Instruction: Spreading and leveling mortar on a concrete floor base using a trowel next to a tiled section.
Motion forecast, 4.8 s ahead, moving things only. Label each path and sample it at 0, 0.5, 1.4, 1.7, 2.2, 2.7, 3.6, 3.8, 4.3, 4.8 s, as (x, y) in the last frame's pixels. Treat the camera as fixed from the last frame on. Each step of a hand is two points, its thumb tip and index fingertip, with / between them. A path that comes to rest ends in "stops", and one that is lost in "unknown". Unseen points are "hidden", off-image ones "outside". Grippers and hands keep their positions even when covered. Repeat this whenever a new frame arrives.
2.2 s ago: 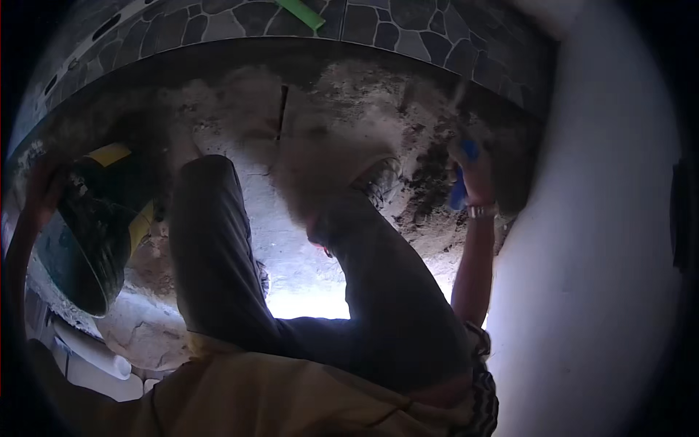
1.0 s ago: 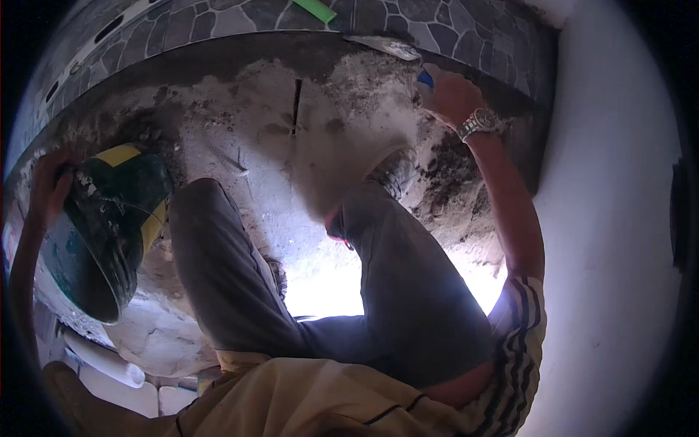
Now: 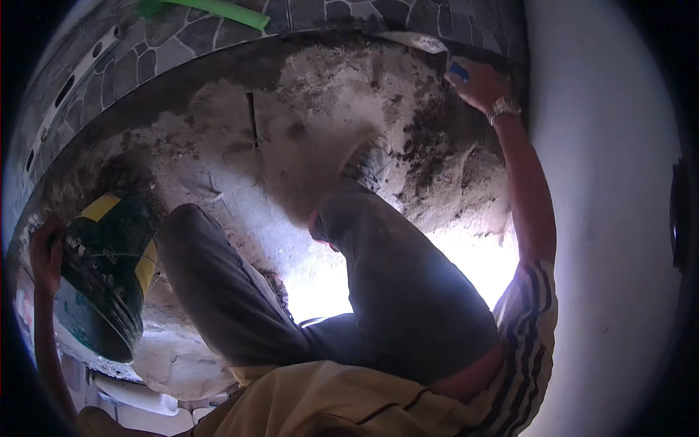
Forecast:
blue-handled metal trowel: (437, 49) (459, 58) (468, 52) (471, 55) (476, 83) (418, 83) (333, 42) (348, 49) (327, 49) (297, 50)
left hand: (56, 240)/(53, 227) (54, 245)/(53, 231) (55, 244)/(52, 228) (55, 237)/(52, 220) (87, 202)/(83, 194) outside (28, 216)/(35, 200) (28, 222)/(39, 209) (36, 213)/(47, 207) (36, 209)/(46, 209)
right hand: (451, 78)/(458, 63) (467, 88)/(475, 77) (486, 79)/(488, 75) (490, 79)/(491, 74) (468, 105)/(476, 95) (409, 116)/(423, 107) (343, 69)/(363, 63) (350, 80)/(369, 65) (328, 79)/(351, 68) (298, 83)/(323, 69)

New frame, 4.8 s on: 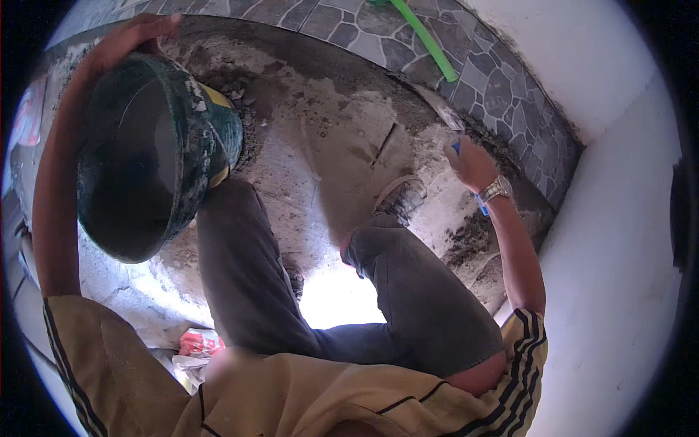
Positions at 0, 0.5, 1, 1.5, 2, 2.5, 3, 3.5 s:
blue-handled metal trowel: (452, 122) (436, 112) (409, 97) (400, 92) (373, 80) (352, 68) (329, 62) (298, 54)
right hand: (442, 144)/(456, 146) (426, 139)/(438, 137) (399, 124)/(414, 120) (389, 117)/(399, 116) (359, 106)/(369, 100) (340, 96)/(355, 95) (317, 88)/(331, 89) (288, 74)/(306, 84)

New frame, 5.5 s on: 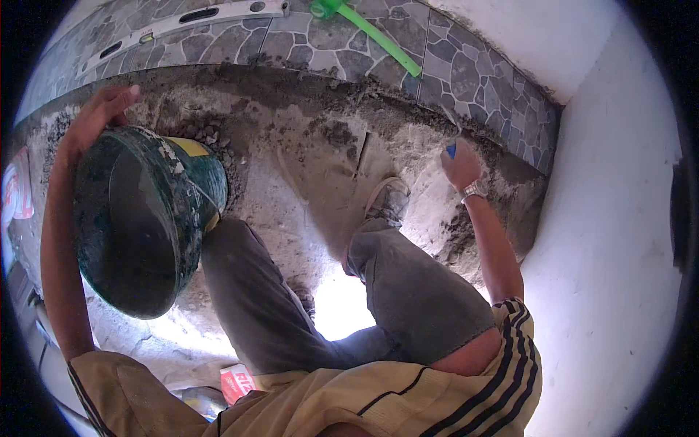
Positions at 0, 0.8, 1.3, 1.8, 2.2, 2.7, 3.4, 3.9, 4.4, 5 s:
blue-handled metal trowel: (455, 132) (342, 91) (295, 69) (278, 71) (310, 71) (315, 76) (452, 122) (447, 121) (390, 101) (461, 127)
left hand: (133, 92)/(129, 100) (140, 87)/(134, 92) (142, 89)/(137, 91) (144, 85)/(141, 85) (140, 85)/(138, 97) (149, 85)/(141, 90) (135, 84)/(133, 95) (121, 93)/(124, 96) stops
right hand: (446, 147)/(455, 140) (334, 105)/(348, 115) (305, 78)/(312, 67) (308, 100)/(309, 90) (342, 100)/(344, 95) (351, 112)/(357, 109) (471, 151)/(472, 144) (466, 152)/(468, 144) (416, 133)/(414, 118) (471, 158)/(472, 143)

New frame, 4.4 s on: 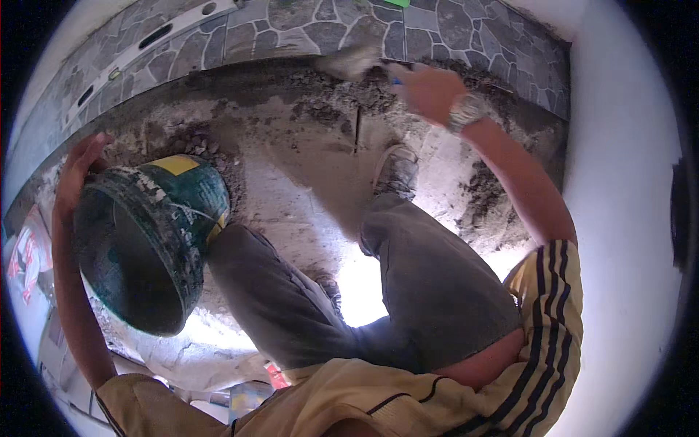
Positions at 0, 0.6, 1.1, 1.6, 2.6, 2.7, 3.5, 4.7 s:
blue-handled metal trowel: (369, 63) (457, 75) (507, 89) (525, 99) (537, 103) (534, 101) (522, 120) (419, 67)
right hand: (407, 92)/(400, 76) (476, 108)/(474, 92) (518, 112)/(519, 99) (538, 123)/(545, 115) (541, 122)/(545, 117) (538, 122)/(541, 113) (513, 141)/(519, 140) (411, 76)/(407, 88)

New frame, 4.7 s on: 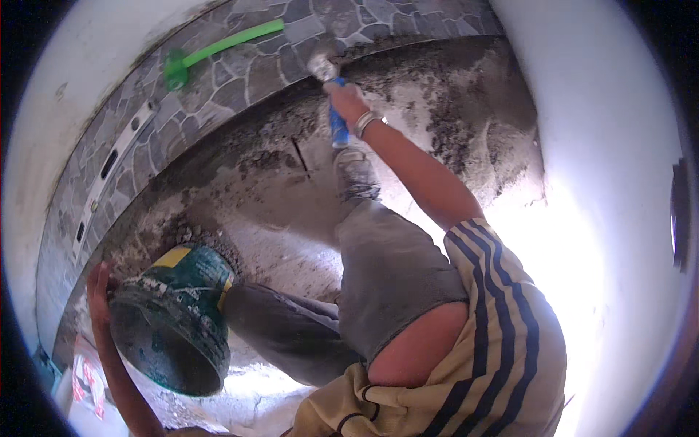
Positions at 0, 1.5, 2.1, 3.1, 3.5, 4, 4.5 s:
blue-handled metal trowel: (328, 74) (331, 154) (336, 179) (184, 198) (192, 151) (203, 145) (213, 159)
right hand: (324, 86)/(328, 98) (344, 159)/(358, 150) (345, 182)/(349, 170) (211, 201)/(211, 182) (220, 149)/(216, 144) (233, 145)/(228, 140) (246, 150)/(244, 144)

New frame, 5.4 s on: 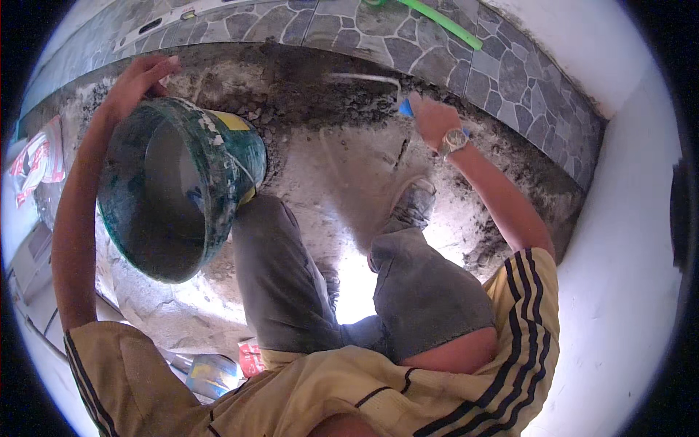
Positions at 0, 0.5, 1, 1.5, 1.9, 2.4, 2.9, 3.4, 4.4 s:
blue-handled metal trowel: (389, 84) (448, 99) (452, 104) (371, 71) (377, 95) (326, 123) (370, 135) (485, 230) (448, 246)
left hand: (168, 63)/(166, 75) (159, 64)/(164, 72) (163, 63)/(163, 77) (170, 64)/(170, 72) (169, 67)/(168, 76) (171, 66)/(168, 75) (158, 68)/(160, 79) (147, 72)/(155, 64) (146, 63)/(158, 69)
right hand: (415, 108)/(415, 103) (471, 124)/(469, 116) (474, 137)/(471, 124) (404, 99)/(401, 88) (389, 137)/(397, 123) (322, 160)/(338, 149) (375, 162)/(382, 165) (478, 232)/(473, 234) (441, 262)/(439, 265)

